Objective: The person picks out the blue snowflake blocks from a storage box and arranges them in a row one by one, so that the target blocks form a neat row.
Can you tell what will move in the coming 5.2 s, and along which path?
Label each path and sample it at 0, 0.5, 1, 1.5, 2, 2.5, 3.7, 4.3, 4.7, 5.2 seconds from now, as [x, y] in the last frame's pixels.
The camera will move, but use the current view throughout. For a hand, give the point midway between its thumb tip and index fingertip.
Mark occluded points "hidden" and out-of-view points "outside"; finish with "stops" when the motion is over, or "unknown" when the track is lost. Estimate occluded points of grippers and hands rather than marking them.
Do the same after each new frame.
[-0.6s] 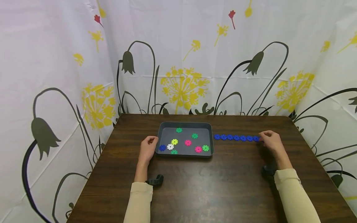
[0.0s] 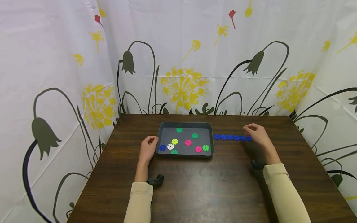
blue snowflake block: [163, 148] [163, 148] [163, 148] [163, 148] [163, 148] [163, 148] [163, 147] [163, 149] [165, 146] [170, 144]
right hand: [235, 127] [221, 125] [202, 126] [184, 133] [170, 141] [159, 146] [157, 147] [159, 146] [161, 144] [166, 142]

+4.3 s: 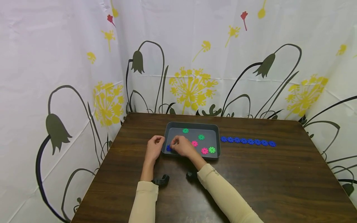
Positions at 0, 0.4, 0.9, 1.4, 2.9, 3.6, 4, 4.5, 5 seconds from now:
blue snowflake block: [169, 149] [172, 146] [177, 144] [184, 142] [237, 134] [266, 137] [276, 139] [280, 144] [279, 144]
right hand: [165, 145] [167, 144] [173, 142] [180, 141] [233, 135] [261, 136] [271, 139] [274, 143] [274, 143]

